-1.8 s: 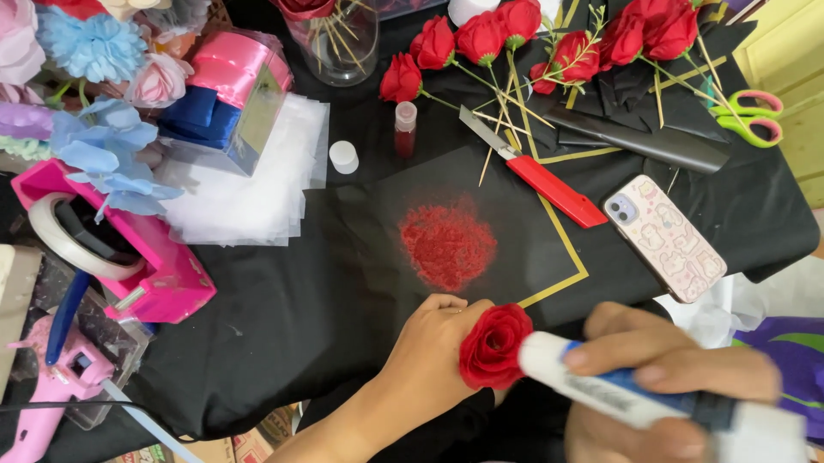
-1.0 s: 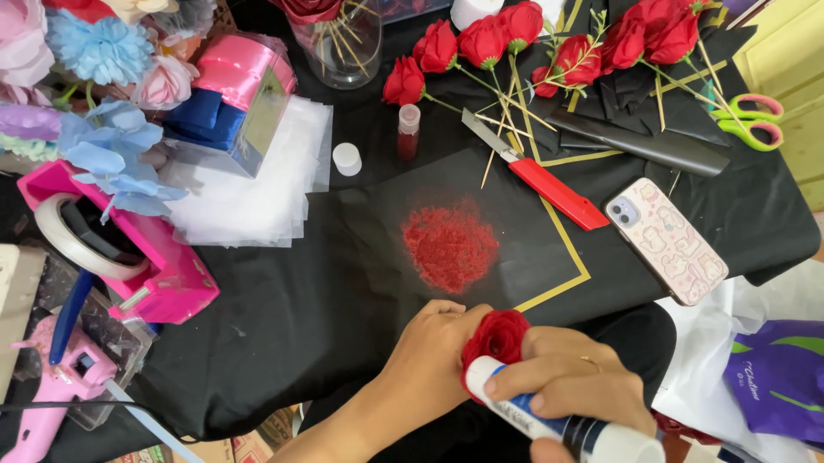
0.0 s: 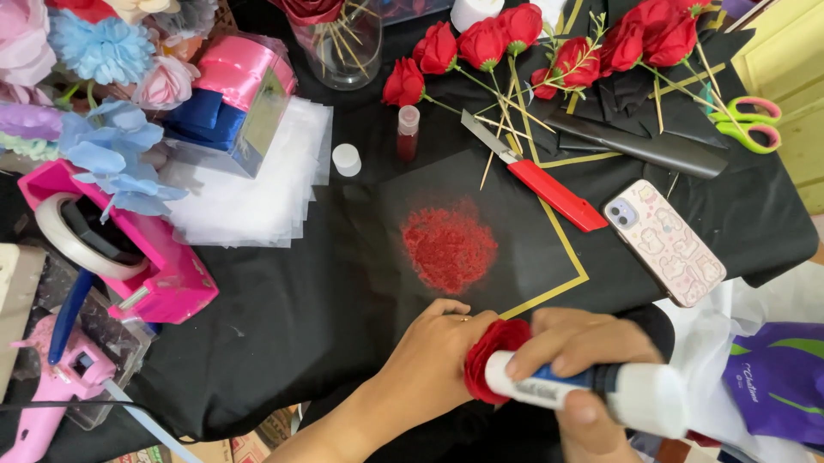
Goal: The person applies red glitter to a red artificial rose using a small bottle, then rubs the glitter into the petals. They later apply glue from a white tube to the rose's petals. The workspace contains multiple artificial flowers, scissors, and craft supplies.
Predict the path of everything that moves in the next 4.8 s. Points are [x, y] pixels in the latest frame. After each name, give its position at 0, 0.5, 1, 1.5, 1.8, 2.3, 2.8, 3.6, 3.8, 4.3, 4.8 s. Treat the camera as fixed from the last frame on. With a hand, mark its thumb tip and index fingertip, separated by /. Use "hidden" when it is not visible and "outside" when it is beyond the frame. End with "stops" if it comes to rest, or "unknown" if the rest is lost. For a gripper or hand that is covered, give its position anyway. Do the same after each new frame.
red artificial rose: [492, 355] [505, 367] [505, 380] [503, 366] [499, 364] [501, 357] [498, 355] [509, 316] [502, 322] [506, 349] [492, 342]
white and blue glue stick: [582, 387] [618, 339] [599, 348] [637, 344] [606, 325] [637, 316] [626, 329] [620, 324] [609, 329] [581, 321] [576, 334]
left hand: [508, 395]/[495, 352] [510, 384]/[499, 359] [511, 378]/[511, 362] [517, 396]/[500, 353] [518, 392]/[506, 344] [512, 379]/[492, 349] [513, 369]/[486, 349] [507, 356]/[520, 303] [516, 360]/[524, 312] [483, 354]/[487, 316] [491, 373]/[476, 335]
right hand: [576, 401]/[562, 367] [607, 325]/[602, 316] [600, 348]/[585, 326] [648, 332]/[628, 319] [607, 305]/[597, 300] [651, 296]/[636, 288] [639, 311]/[620, 305] [628, 310]/[616, 300] [618, 317]/[604, 302] [594, 322]/[579, 295] [588, 340]/[574, 305]

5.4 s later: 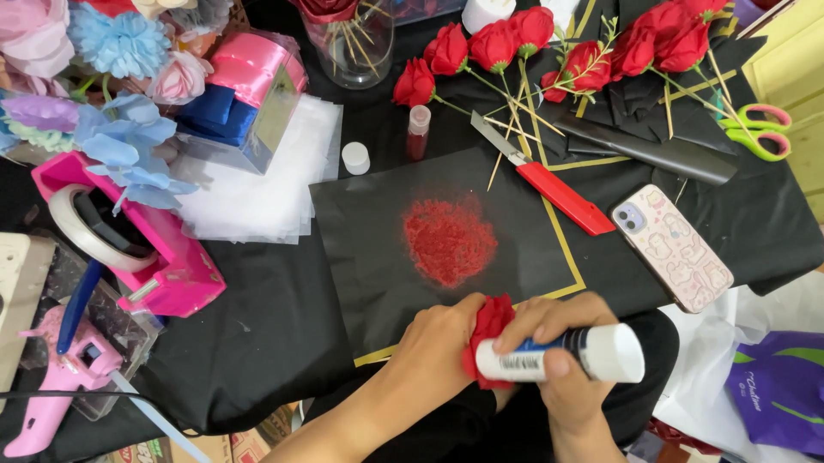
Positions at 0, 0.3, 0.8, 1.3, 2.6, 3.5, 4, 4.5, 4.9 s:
red artificial rose: [491, 334] [497, 334] [507, 349] [506, 348] [502, 347] [498, 336] [497, 336] [497, 348] [502, 362]
white and blue glue stick: [559, 356] [615, 356] [621, 317] [618, 327] [602, 374] [643, 370] [640, 360] [653, 353] [636, 366]
left hand: [501, 383]/[473, 348] [489, 347]/[476, 350] [494, 355]/[485, 359] [497, 349]/[480, 357] [488, 373]/[495, 366] [503, 355]/[505, 344] [502, 351]/[490, 347] [513, 369]/[524, 346] [533, 389]/[523, 361]
right hand: [553, 356]/[545, 335] [626, 350]/[605, 336] [625, 311]/[615, 292] [620, 327]/[603, 305] [588, 389]/[575, 360] [670, 373]/[641, 346] [668, 354]/[647, 335] [681, 349]/[658, 331] [652, 370]/[629, 345]

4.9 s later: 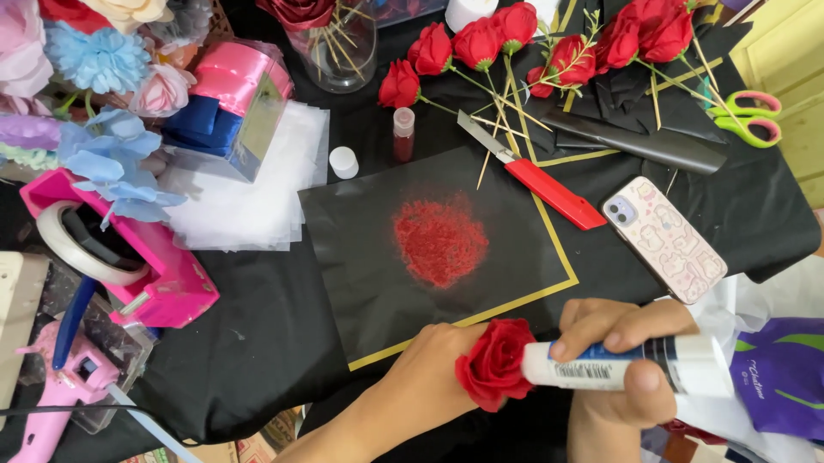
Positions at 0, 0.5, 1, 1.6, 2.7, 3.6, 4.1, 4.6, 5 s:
red artificial rose: [494, 364] [489, 358] [497, 370] [506, 376] [502, 373] [500, 355] [502, 347] [501, 365] [508, 386]
white and blue glue stick: [624, 365] [611, 353] [607, 329] [665, 361] [656, 339] [665, 313] [629, 317] [608, 336] [614, 352]
left hand: [526, 390]/[516, 363] [511, 377]/[514, 343] [514, 370]/[503, 357] [516, 374]/[489, 363] [510, 381]/[509, 366] [520, 412]/[530, 331] [525, 390]/[536, 337] [529, 416]/[520, 364] [521, 416]/[510, 385]
right hand: [639, 369]/[618, 344] [621, 355]/[600, 334] [627, 327]/[600, 307] [711, 376]/[661, 341] [665, 335]/[652, 311] [679, 296]/[651, 290] [631, 298]/[613, 290] [589, 333]/[581, 318] [613, 362]/[593, 332]

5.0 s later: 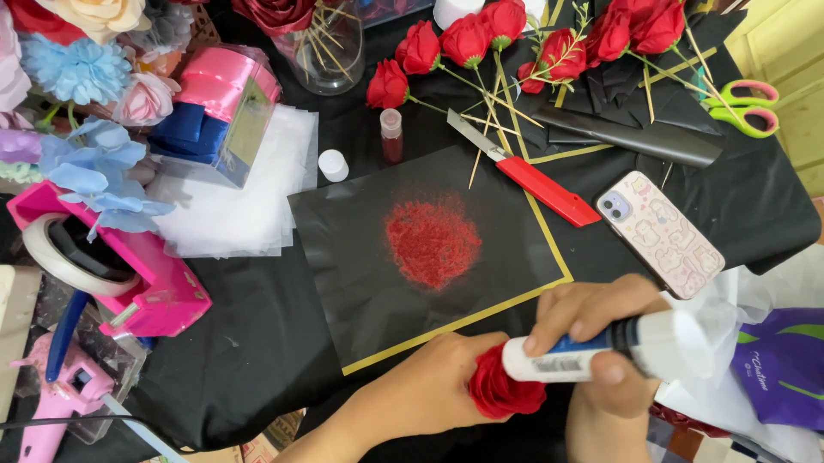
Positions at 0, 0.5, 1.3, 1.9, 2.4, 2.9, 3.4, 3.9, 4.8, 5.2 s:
red artificial rose: [502, 386] [498, 366] [484, 359] [494, 354] [485, 341] [487, 344] [486, 342] [484, 334] [486, 333] [489, 339]
white and blue glue stick: [603, 352] [610, 349] [573, 385] [598, 400] [616, 368] [584, 380] [602, 350] [591, 380] [623, 335] [667, 347]
left hand: [515, 416]/[503, 385] [517, 394]/[504, 368] [504, 389]/[491, 376] [500, 378]/[486, 371] [513, 378]/[514, 334] [498, 371]/[502, 348] [516, 369]/[511, 332] [501, 359]/[510, 325] [507, 351]/[507, 324] [509, 365]/[507, 322]
right hand: [601, 363]/[582, 332] [599, 348]/[591, 330] [560, 407]/[542, 371] [593, 426]/[575, 386] [618, 378]/[597, 348] [570, 391]/[562, 362] [598, 350]/[583, 328] [589, 400]/[573, 362] [622, 330]/[610, 314] [716, 353]/[686, 314]

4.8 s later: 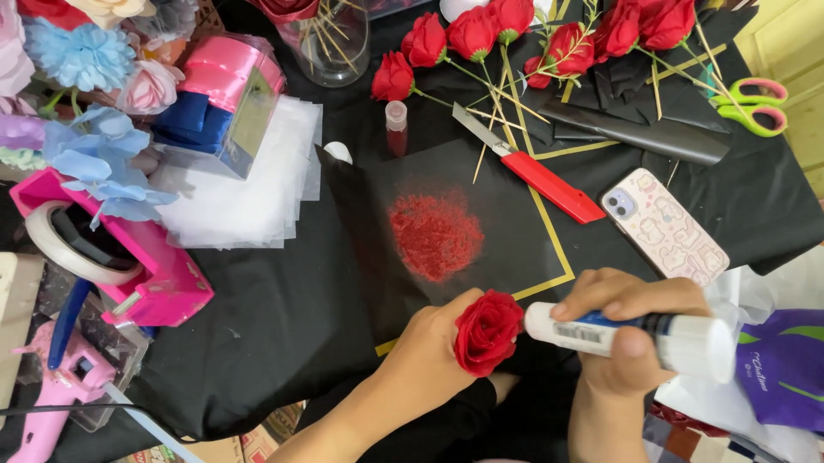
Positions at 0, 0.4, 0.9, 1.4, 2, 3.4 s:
white and blue glue stick: [627, 336] [672, 349] [630, 370] [610, 370] [602, 368] [600, 363]
left hand: [508, 349]/[509, 322] [511, 364]/[509, 321] [517, 367]/[510, 324] [512, 374]/[507, 329] [505, 382]/[506, 329] [502, 381]/[503, 333]
right hand: [627, 331]/[614, 315] [722, 356]/[691, 316] [663, 391]/[641, 346] [636, 391]/[614, 348] [615, 379]/[602, 347] [606, 366]/[590, 343]

